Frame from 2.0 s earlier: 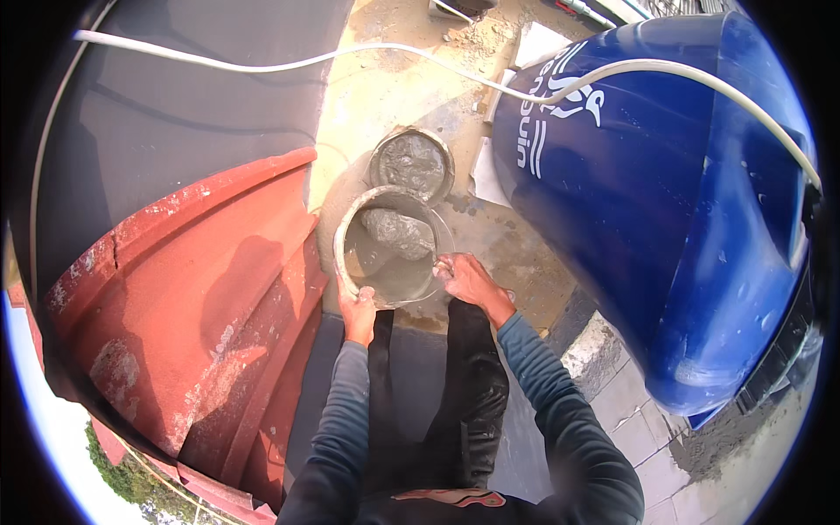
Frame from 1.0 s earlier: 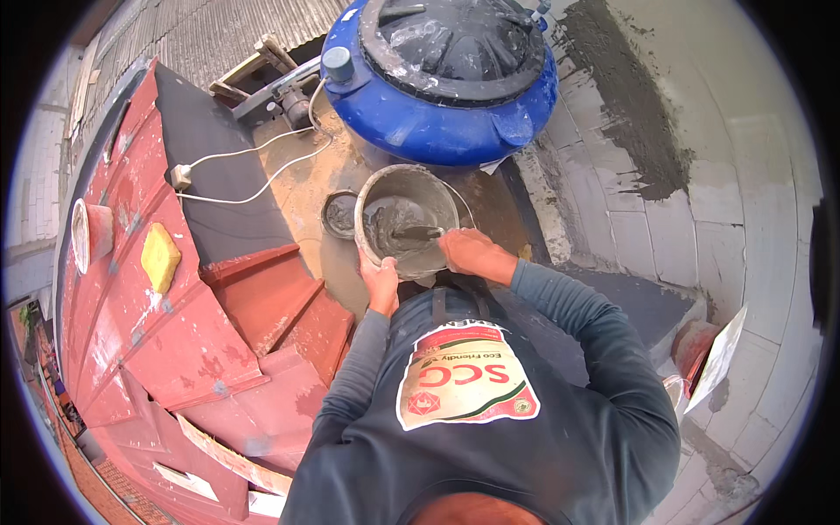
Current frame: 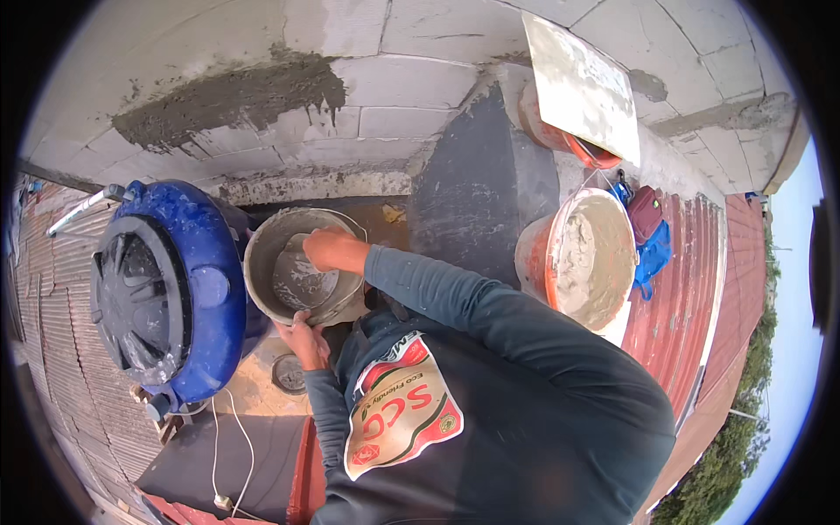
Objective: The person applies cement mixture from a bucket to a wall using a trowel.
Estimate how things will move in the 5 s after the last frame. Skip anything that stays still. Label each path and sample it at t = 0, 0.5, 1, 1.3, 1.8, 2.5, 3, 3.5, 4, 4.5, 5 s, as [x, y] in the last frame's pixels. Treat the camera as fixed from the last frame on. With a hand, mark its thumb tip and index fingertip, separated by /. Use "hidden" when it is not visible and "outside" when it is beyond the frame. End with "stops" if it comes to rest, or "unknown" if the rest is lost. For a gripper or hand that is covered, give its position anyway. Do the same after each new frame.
grey cement bucket with wire handle: [304, 266] [315, 243] [328, 245] [330, 244] [330, 233] [331, 225] [340, 223] [321, 205] [311, 195] [311, 199] [293, 218]
trowel with wooden handle: [308, 244] [346, 241] [361, 243] [353, 237] [344, 245] [348, 196] [372, 226] [350, 217] [346, 200] [343, 191] [317, 227]
left hand: [306, 313]/[280, 299] [297, 286]/[282, 260] [308, 285]/[293, 257] [312, 280]/[288, 243] [311, 274]/[289, 243] [311, 262]/[285, 226] [319, 257]/[302, 222] [302, 243]/[286, 216] [296, 234]/[276, 213] [299, 240]/[275, 213] [271, 258]/[254, 227]
right hand: [325, 260]/[322, 258] [402, 212]/[403, 187] [367, 270]/[373, 261] [358, 271]/[363, 267] [360, 251]/[373, 247] [368, 219]/[367, 212] [382, 225]/[396, 224] [369, 223]/[378, 231] [358, 206]/[370, 204] [357, 192]/[361, 189] [338, 233]/[341, 235]

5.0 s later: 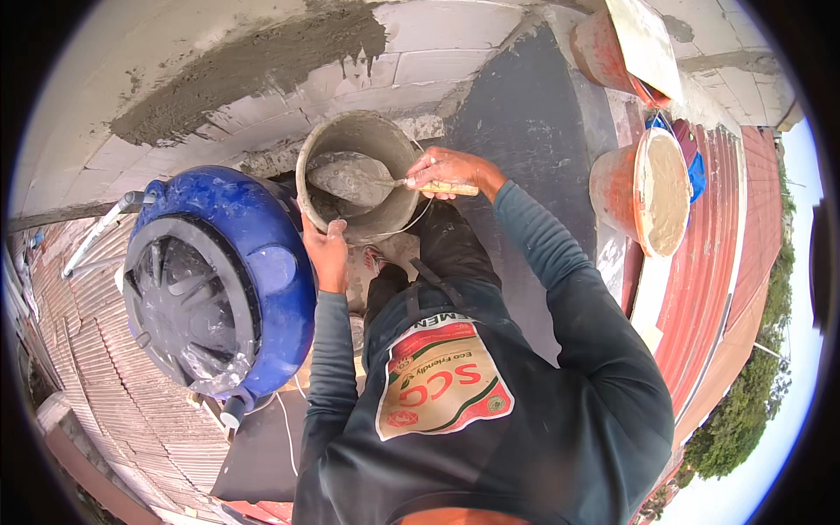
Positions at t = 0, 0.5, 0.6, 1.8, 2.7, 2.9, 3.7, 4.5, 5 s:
grey cement bucket with wire handle: [357, 177] [354, 209] [355, 207] [389, 157] [367, 124] [366, 125] [364, 132] [364, 146] [363, 143]
trowel with wooden handle: [387, 182] [399, 215] [403, 216] [425, 140] [399, 72] [398, 53] [422, 90] [420, 107] [398, 116]
left hand: [340, 224]/[313, 195] [341, 253]/[316, 229] [342, 252]/[319, 230] [374, 191]/[354, 170] [356, 150]/[329, 140] [355, 151]/[328, 140] [350, 164]/[332, 148] [355, 182]/[335, 168] [357, 184]/[332, 169]
right hand: [413, 186]/[413, 188] [417, 223]/[423, 232] [420, 224]/[427, 232] [443, 131]/[447, 145] [418, 91]/[417, 81] [422, 75]/[427, 63] [437, 102]/[445, 99] [436, 116]/[441, 110] [407, 137]/[415, 138]

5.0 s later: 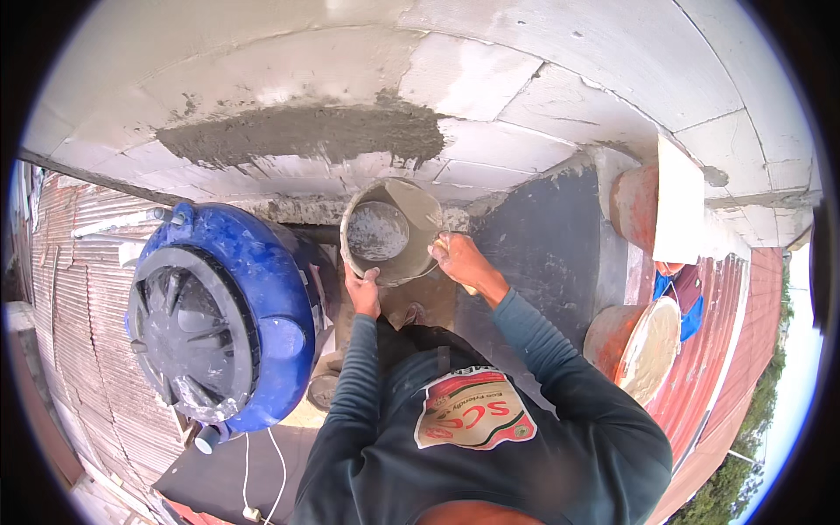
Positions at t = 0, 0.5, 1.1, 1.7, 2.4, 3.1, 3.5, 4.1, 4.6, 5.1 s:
grey cement bucket with wire handle: [390, 232] [375, 241] [384, 247] [388, 246] [386, 244] [395, 246] [393, 239] [414, 254] [406, 241] [415, 253]
trowel with wooden handle: [430, 224] [461, 209] [456, 242] [453, 245] [447, 237] [434, 260] [484, 248] [425, 234] [456, 263] [461, 244]
left hand: [375, 270]/[355, 249] [355, 281]/[334, 255] [361, 286]/[344, 258] [367, 283]/[349, 251] [360, 281]/[348, 248] [369, 281]/[356, 247] [363, 280]/[350, 249] [378, 289]/[370, 259] [375, 282]/[364, 251] [382, 285]/[372, 254]
right hand: [433, 249]/[440, 249] [463, 239]/[469, 236] [460, 269]/[465, 271] [454, 270]/[465, 271] [456, 272]/[458, 256] [444, 292]/[447, 277] [487, 277]/[480, 276] [429, 278]/[417, 273] [463, 284]/[458, 296] [467, 273]/[478, 267]

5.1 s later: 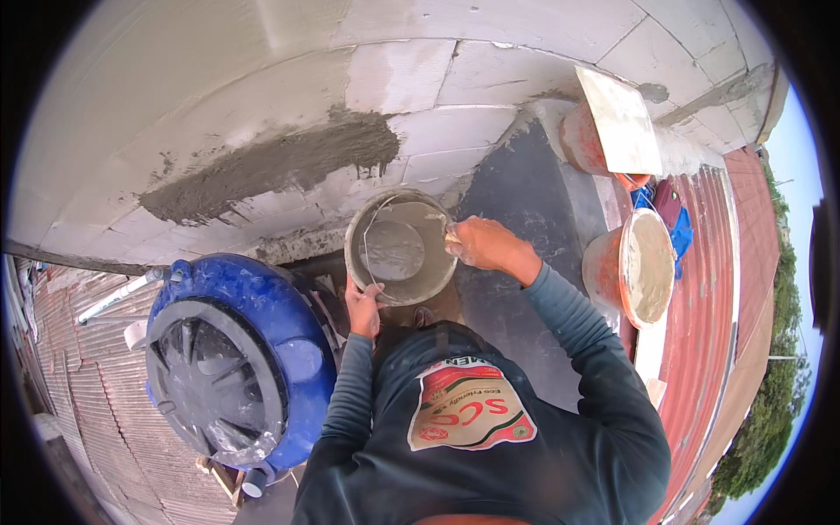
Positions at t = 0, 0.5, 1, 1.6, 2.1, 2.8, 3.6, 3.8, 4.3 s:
grey cement bucket with wire handle: [402, 248] [405, 251] [403, 242] [403, 260] [376, 243] [375, 243] [388, 218] [387, 221] [370, 258]
trowel with wooden handle: [438, 223] [438, 223] [431, 221] [427, 266] [423, 245] [415, 241] [436, 173] [428, 208] [429, 130]
left hand: [380, 286]/[363, 261] [380, 287]/[367, 258] [385, 278]/[367, 250] [386, 294]/[367, 263] [364, 285]/[342, 264] [367, 283]/[346, 268] [385, 252]/[364, 240] [383, 256]/[361, 243] [370, 293]/[347, 280]
right hand: [452, 247]/[460, 239] [448, 243]/[454, 242] [444, 243]/[446, 245] [443, 264]/[452, 266] [443, 244]/[444, 249] [433, 236]/[436, 242] [456, 208]/[461, 195] [446, 229]/[448, 216] [448, 156]/[450, 143]

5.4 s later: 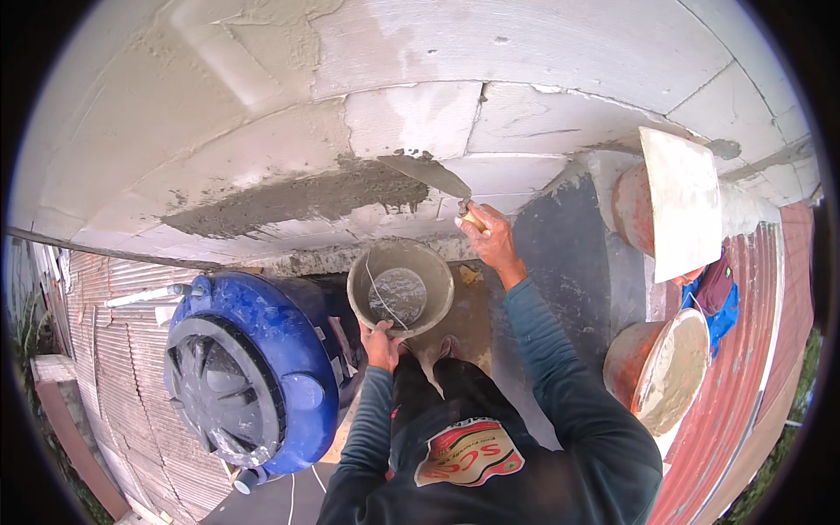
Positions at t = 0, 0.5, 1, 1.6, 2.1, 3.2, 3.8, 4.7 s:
grey cement bucket with wire handle: [400, 289] [414, 269] [406, 281] [407, 276] [400, 290] [395, 298] [390, 304] [406, 278]
trowel with wooden handle: [457, 190] [479, 190] [453, 185] [446, 202] [476, 162] [404, 205] [448, 196] [479, 194]
left hand: [391, 323]/[371, 304] [403, 308]/[385, 288] [397, 317]/[380, 300] [396, 312]/[381, 296] [390, 323]/[373, 306] [384, 333]/[366, 314] [379, 341]/[362, 322] [390, 313]/[376, 292]
right hand: [460, 221]/[467, 205] [492, 209]/[497, 194] [471, 218]/[475, 198] [466, 234]/[475, 213] [496, 197]/[500, 181] [413, 239]/[420, 220] [453, 226]/[460, 211] [486, 214]/[493, 199]

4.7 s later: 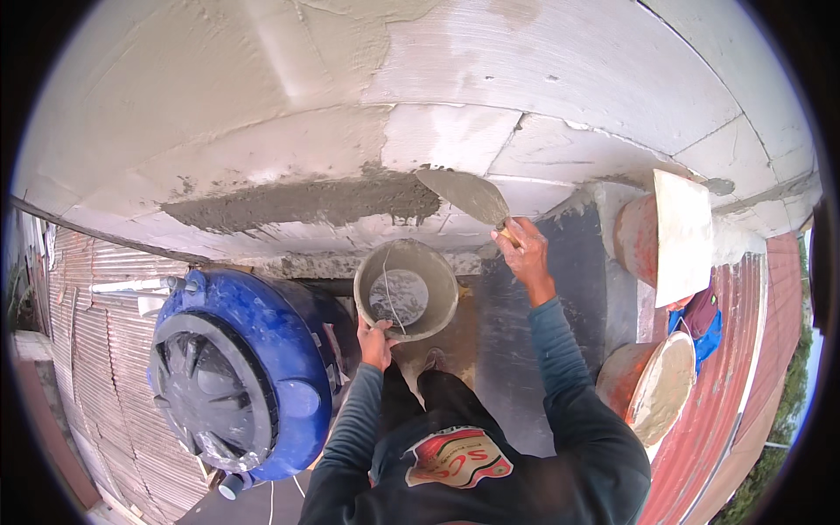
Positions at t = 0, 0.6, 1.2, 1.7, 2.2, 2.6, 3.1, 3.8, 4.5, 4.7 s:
grey cement bucket with wire handle: [406, 290] [411, 288] [400, 292] [382, 302] [381, 312] [396, 298] [384, 323] [375, 329] [398, 294] [395, 297]
trowel with wooden handle: [490, 214] [491, 213] [458, 278] [455, 263] [492, 183] [461, 224] [467, 183] [424, 222] [487, 229] [472, 270]
left hand: [388, 324]/[375, 302] [391, 321]/[379, 299] [382, 326]/[370, 306] [366, 338]/[352, 316] [363, 344]/[350, 324] [376, 333]/[363, 311] [368, 357]/[353, 335] [358, 365]/[343, 343] [372, 331]/[359, 304] [371, 331]/[358, 304]
right hand: [495, 234]/[503, 220] [497, 235]/[506, 220] [474, 293]/[480, 278] [462, 288]/[466, 272] [504, 220]/[511, 203] [477, 256]/[482, 241] [478, 221]/[482, 205] [439, 245]/[444, 236] [496, 269]/[502, 250] [484, 299]/[489, 283]

